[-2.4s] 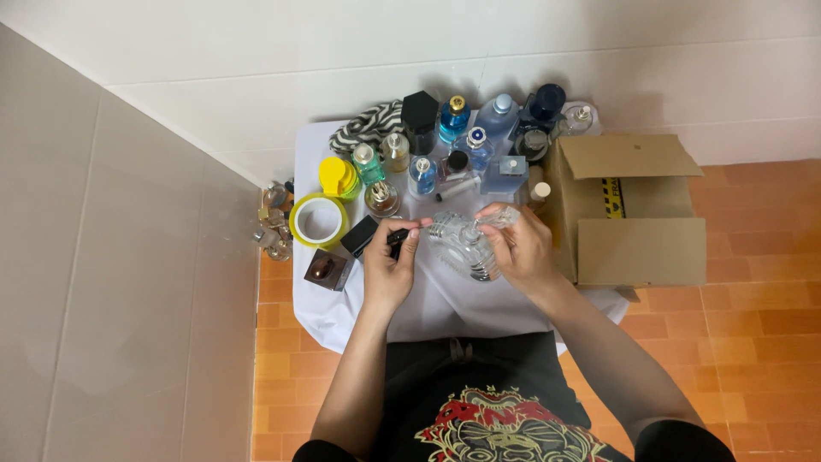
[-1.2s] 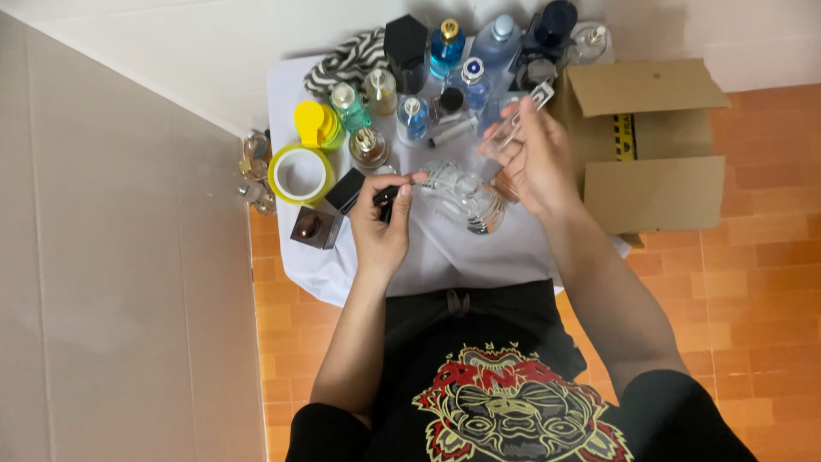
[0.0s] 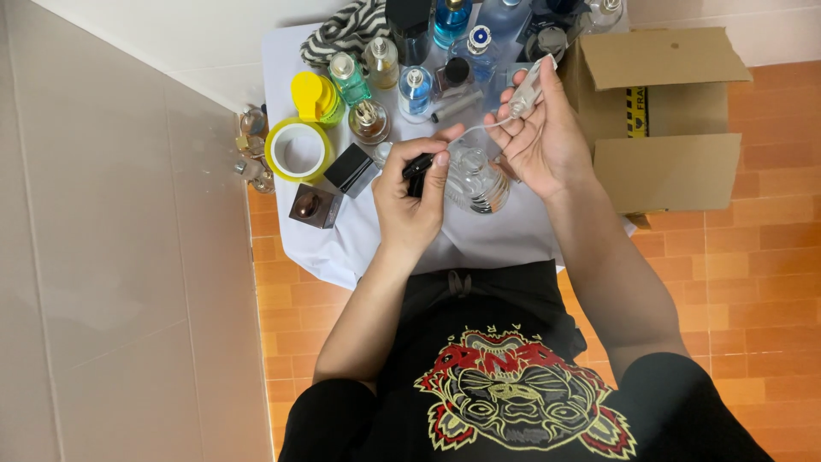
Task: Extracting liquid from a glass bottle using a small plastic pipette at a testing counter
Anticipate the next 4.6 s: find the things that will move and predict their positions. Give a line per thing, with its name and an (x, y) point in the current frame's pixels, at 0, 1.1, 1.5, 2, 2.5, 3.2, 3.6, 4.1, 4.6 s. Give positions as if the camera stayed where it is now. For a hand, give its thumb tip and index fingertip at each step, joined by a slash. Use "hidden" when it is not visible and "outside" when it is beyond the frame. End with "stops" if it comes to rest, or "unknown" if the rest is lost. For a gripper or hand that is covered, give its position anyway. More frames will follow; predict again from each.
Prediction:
slim clear glass vial: (529, 89) (522, 113) (513, 125) (506, 129) (502, 134) (494, 144) stops
black spray pump with thin dip tube: (417, 167) (396, 173) (394, 174) stops
left hand: (443, 155)/(442, 149) (418, 161)/(415, 158) (417, 161)/(414, 158) (414, 164)/(411, 161) (415, 160)/(416, 156) stops
right hand: (549, 59)/(518, 79) (533, 96)/(509, 112) (512, 114)/(501, 121) (488, 130)/(483, 137) (481, 138)/(485, 129) (477, 150)/(479, 134) stops

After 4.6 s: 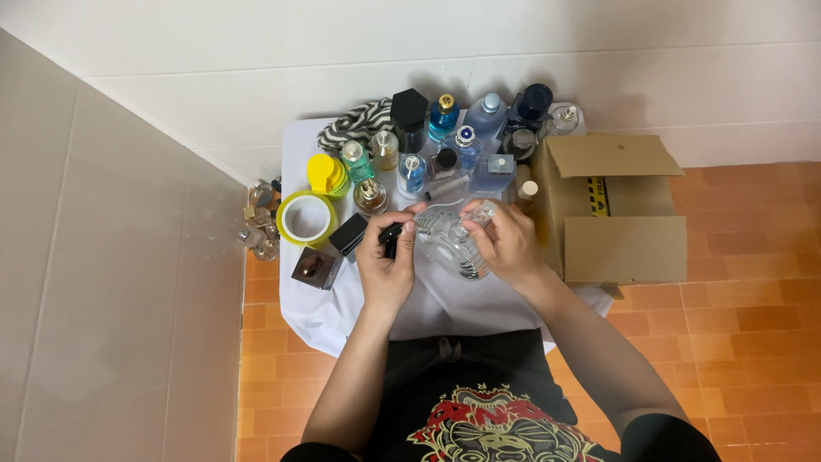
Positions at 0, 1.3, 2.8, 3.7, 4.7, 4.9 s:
slim clear glass vial: (480, 214) (485, 211) (505, 181) (519, 175) (517, 178) (513, 181)
black spray pump with thin dip tube: (390, 234) (389, 233) (415, 222) (449, 209) (469, 218) (472, 219)
left hand: (411, 220)/(412, 216) (410, 218)/(411, 216) (440, 211)/(442, 206) (467, 201)/(472, 191) (480, 207)/(486, 199) (483, 210)/(487, 201)
right hand: (464, 221)/(465, 210) (469, 214)/(469, 206) (520, 163)/(497, 170) (531, 159)/(511, 164) (534, 168)/(502, 157) (532, 172)/(499, 161)

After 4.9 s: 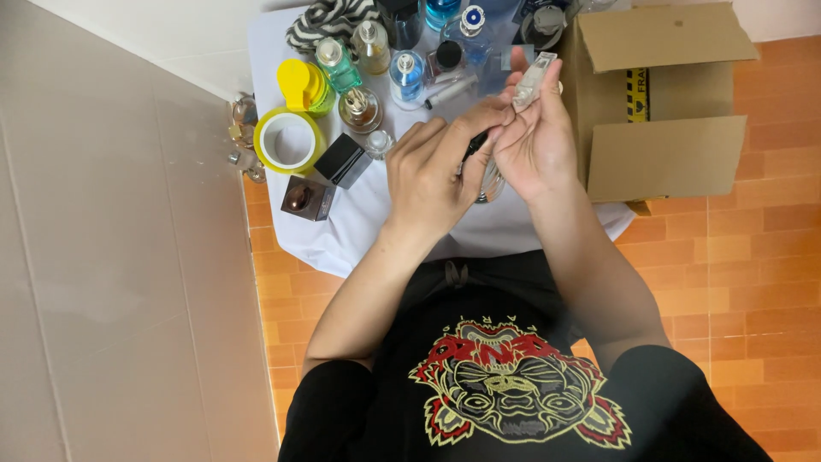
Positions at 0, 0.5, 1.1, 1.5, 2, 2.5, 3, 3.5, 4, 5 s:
slim clear glass vial: (532, 81) (532, 84) (517, 108) (508, 125) (496, 126) (486, 127) (482, 131) (480, 132) (481, 129) (475, 126)
black spray pump with thin dip tube: (476, 142) (427, 148) (386, 155) (390, 158) (389, 157) (390, 153) (391, 153) (391, 154) (385, 153) (370, 151)
left hand: (491, 129)/(496, 117) (447, 140)/(451, 126) (406, 144)/(406, 135) (409, 147)/(410, 138) (409, 142)/(413, 134) (410, 137)/(413, 129) (411, 138)/(417, 130) (411, 140)/(417, 131) (403, 137)/(406, 129) (388, 139)/(389, 143)
right hand: (558, 66)/(515, 52) (556, 74)/(520, 61) (519, 104)/(501, 90) (496, 130)/(492, 106) (478, 134)/(479, 100) (470, 137)/(471, 109) (465, 142)/(467, 116) (463, 143)/(465, 120) (465, 138)/(466, 111) (456, 141)/(458, 125)

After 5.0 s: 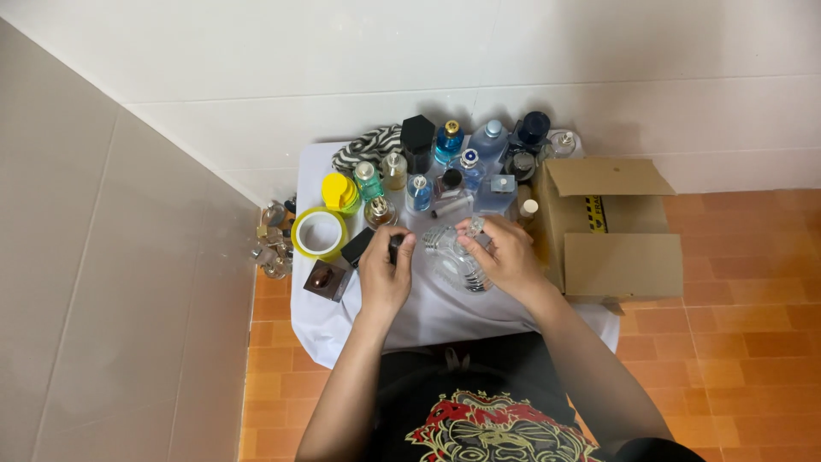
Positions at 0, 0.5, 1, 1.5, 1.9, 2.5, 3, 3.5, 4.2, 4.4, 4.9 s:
slim clear glass vial: (473, 228) (471, 228) (477, 226) (472, 226) (464, 222) (459, 230) (458, 227) (455, 228) (453, 227) (457, 230) (451, 226)
black spray pump with thin dip tube: (395, 241) (434, 239) (444, 239) (445, 239) (442, 237) (441, 247) (440, 246) (440, 247) (439, 246) (441, 248) (435, 243)
left hand: (409, 233)/(410, 236) (456, 227)/(465, 219) (474, 236)/(473, 218) (476, 242)/(473, 222) (468, 238)/(465, 226) (469, 239)/(462, 234) (468, 241)/(448, 246) (466, 240)/(444, 246) stops

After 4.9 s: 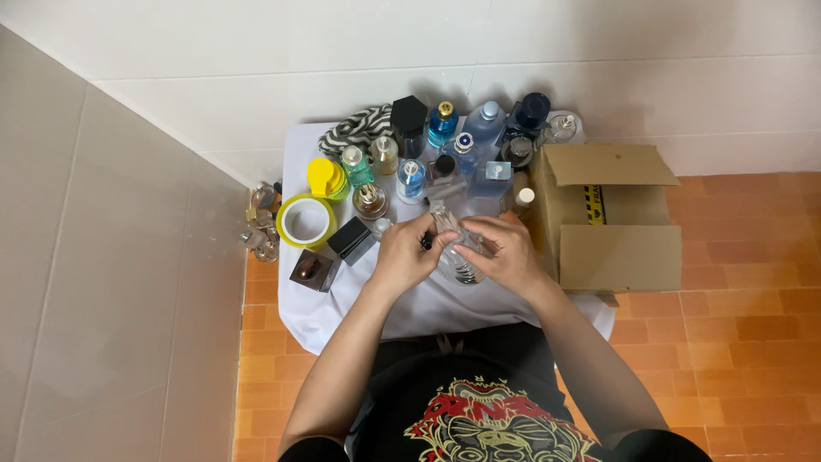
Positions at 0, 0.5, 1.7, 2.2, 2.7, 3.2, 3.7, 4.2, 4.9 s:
slim clear glass vial: (444, 221) (437, 214) (432, 202) (431, 204) stops
black spray pump with thin dip tube: (426, 240) (420, 235) (414, 226) (411, 227) (411, 227) stops
left hand: (457, 232)/(434, 240) (455, 223)/(436, 235) (448, 208)/(447, 226) (443, 210)/(440, 226) (444, 209)/(441, 226) (444, 210)/(443, 225) (446, 211)/(446, 225) (448, 213)/(447, 224) (449, 217)/(441, 228)

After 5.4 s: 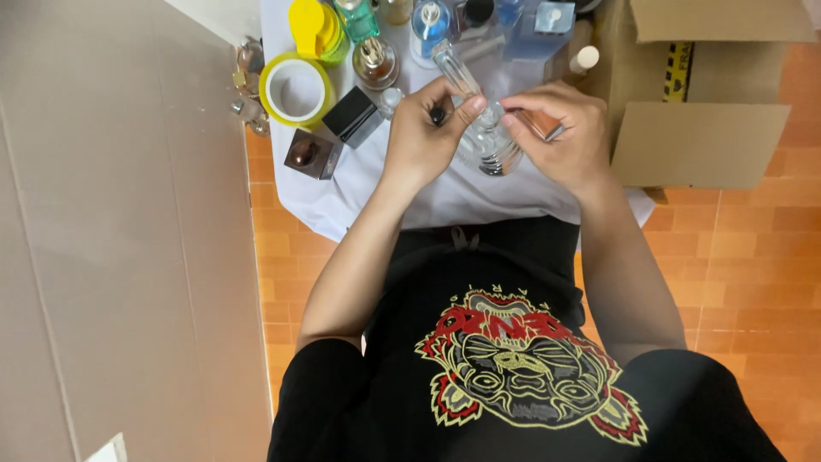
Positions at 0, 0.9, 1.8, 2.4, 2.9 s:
slim clear glass vial: (459, 80) (456, 76) (465, 82) (478, 82) (475, 71)
left hand: (481, 100)/(476, 106) (478, 99)/(478, 100) (486, 104)/(482, 100) (498, 102)/(466, 115) (490, 101)/(478, 97)
right hand: (504, 114)/(504, 105) (510, 114)/(503, 110) (510, 108)/(504, 107) (528, 101)/(517, 100) (546, 100)/(519, 93)

